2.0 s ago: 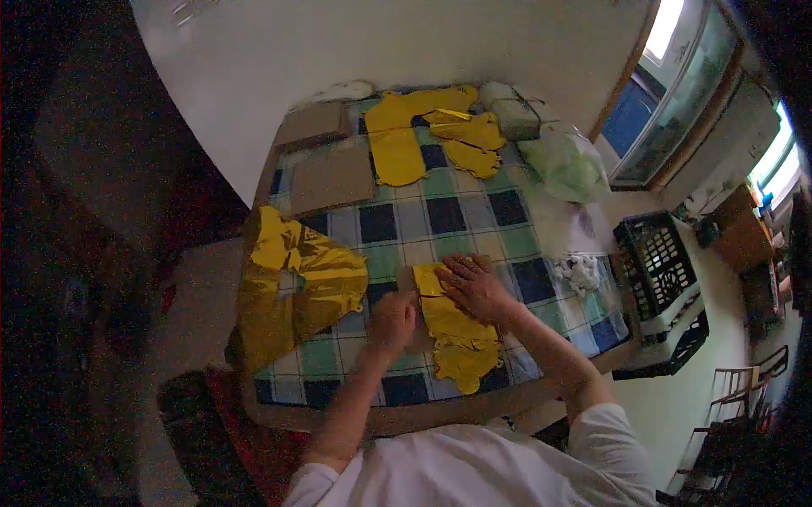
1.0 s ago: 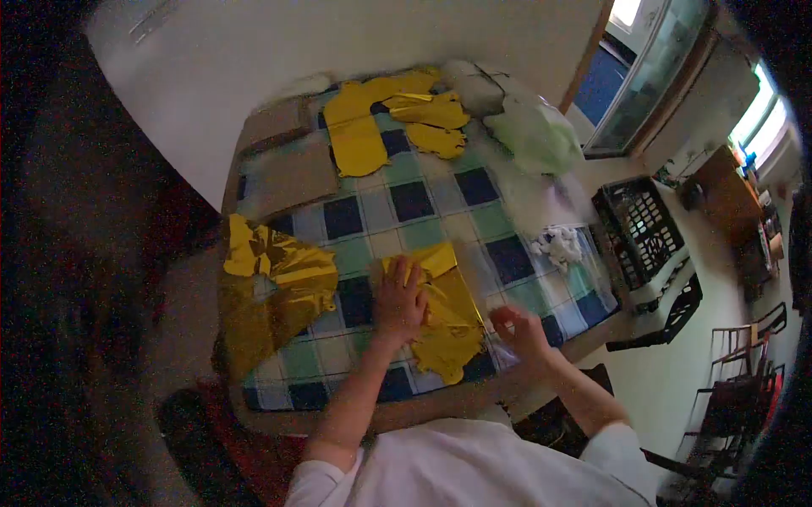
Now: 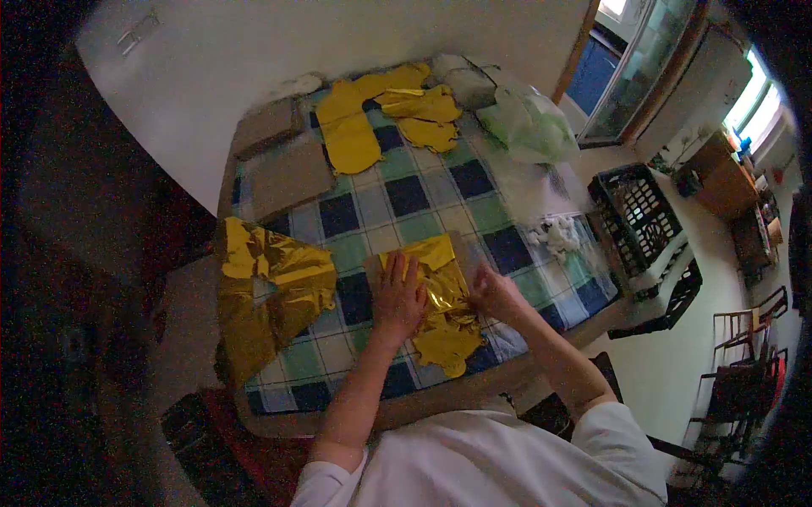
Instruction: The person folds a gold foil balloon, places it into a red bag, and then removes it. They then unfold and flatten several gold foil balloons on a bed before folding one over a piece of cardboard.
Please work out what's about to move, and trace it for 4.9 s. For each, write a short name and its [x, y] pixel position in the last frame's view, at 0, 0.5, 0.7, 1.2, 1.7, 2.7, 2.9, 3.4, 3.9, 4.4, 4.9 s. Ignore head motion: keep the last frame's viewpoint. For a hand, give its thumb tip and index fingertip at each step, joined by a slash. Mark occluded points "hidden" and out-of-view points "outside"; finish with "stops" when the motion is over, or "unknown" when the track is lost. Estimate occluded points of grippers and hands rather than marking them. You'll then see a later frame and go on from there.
left hand: [422, 286]/[412, 258] [423, 287]/[413, 257] [426, 287]/[416, 257] [428, 282]/[418, 256] [431, 285]/[421, 258] [439, 278]/[433, 247] [445, 266]/[446, 244] [451, 273]/[452, 249] [430, 282]/[420, 247] [417, 288]/[414, 260] [419, 287]/[414, 260]
right hand: [469, 294]/[478, 280] [487, 286]/[496, 277] [482, 272]/[488, 267] [462, 276]/[467, 268] [469, 297]/[474, 286] [472, 319]/[460, 280] [471, 315]/[460, 279] [472, 312]/[457, 279] [472, 317]/[460, 281] [478, 298]/[466, 278] [470, 264]/[482, 258]

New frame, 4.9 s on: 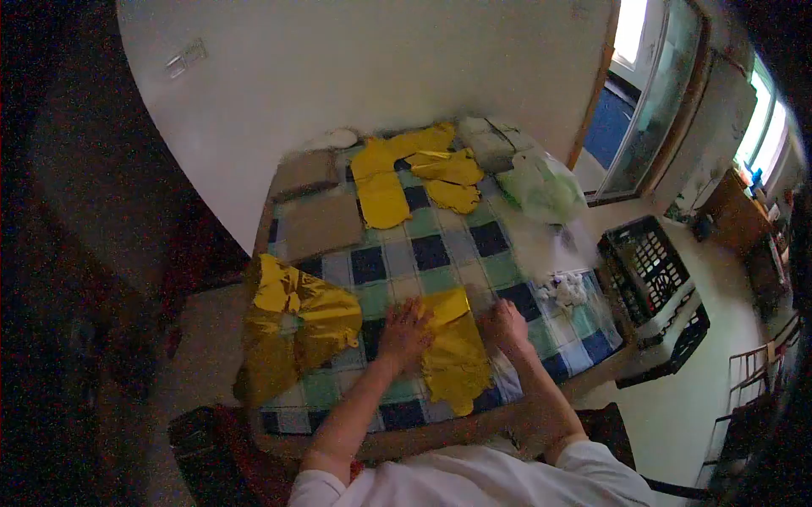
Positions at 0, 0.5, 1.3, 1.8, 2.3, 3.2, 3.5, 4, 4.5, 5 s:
gold foil balloon: [450, 347] [446, 325] [435, 288] [437, 302] stops
brown cardboard sheet: [443, 335] [442, 316] [466, 348] [459, 372] [450, 375] [448, 376] [448, 376] [448, 376] [448, 376] [457, 380]
left hand: [431, 336]/[428, 311] [426, 311]/[420, 287] [419, 310]/[417, 286] [422, 306]/[415, 282] [421, 304]/[417, 280] [417, 327]/[425, 308] [416, 321]/[421, 304] [426, 317]/[431, 301] [427, 341]/[431, 318] [435, 352]/[438, 327]
right hand: [482, 317]/[493, 312] [474, 289]/[481, 292] [519, 320]/[521, 320] [504, 348]/[508, 344] [450, 339]/[444, 316] [446, 340]/[441, 315] [446, 341]/[443, 317] [449, 342]/[447, 325] [446, 341]/[445, 316] [497, 348]/[504, 337]

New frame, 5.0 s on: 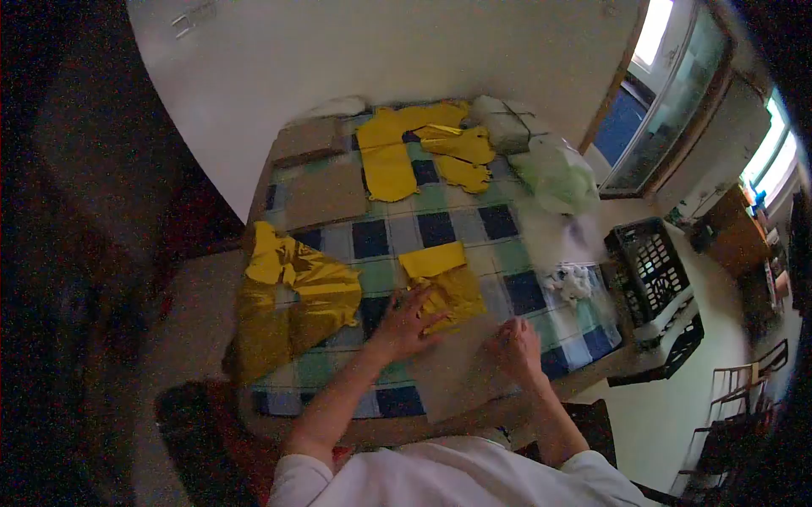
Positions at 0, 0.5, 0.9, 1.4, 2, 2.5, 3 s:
brown cardboard sheet: [458, 365] [462, 361] [457, 351] [459, 355] [457, 348] stops
left hand: [441, 338]/[446, 311] [443, 340]/[444, 311] [441, 338]/[440, 308] [443, 340]/[440, 307] [431, 260]/[418, 250] [402, 315]/[414, 307] [402, 315]/[412, 302]
right hand: [500, 335]/[508, 325] [511, 323]/[510, 326] [487, 324]/[492, 308] [458, 351]/[455, 325] [461, 353]/[458, 328] [459, 350]/[456, 327] [453, 344]/[451, 320]

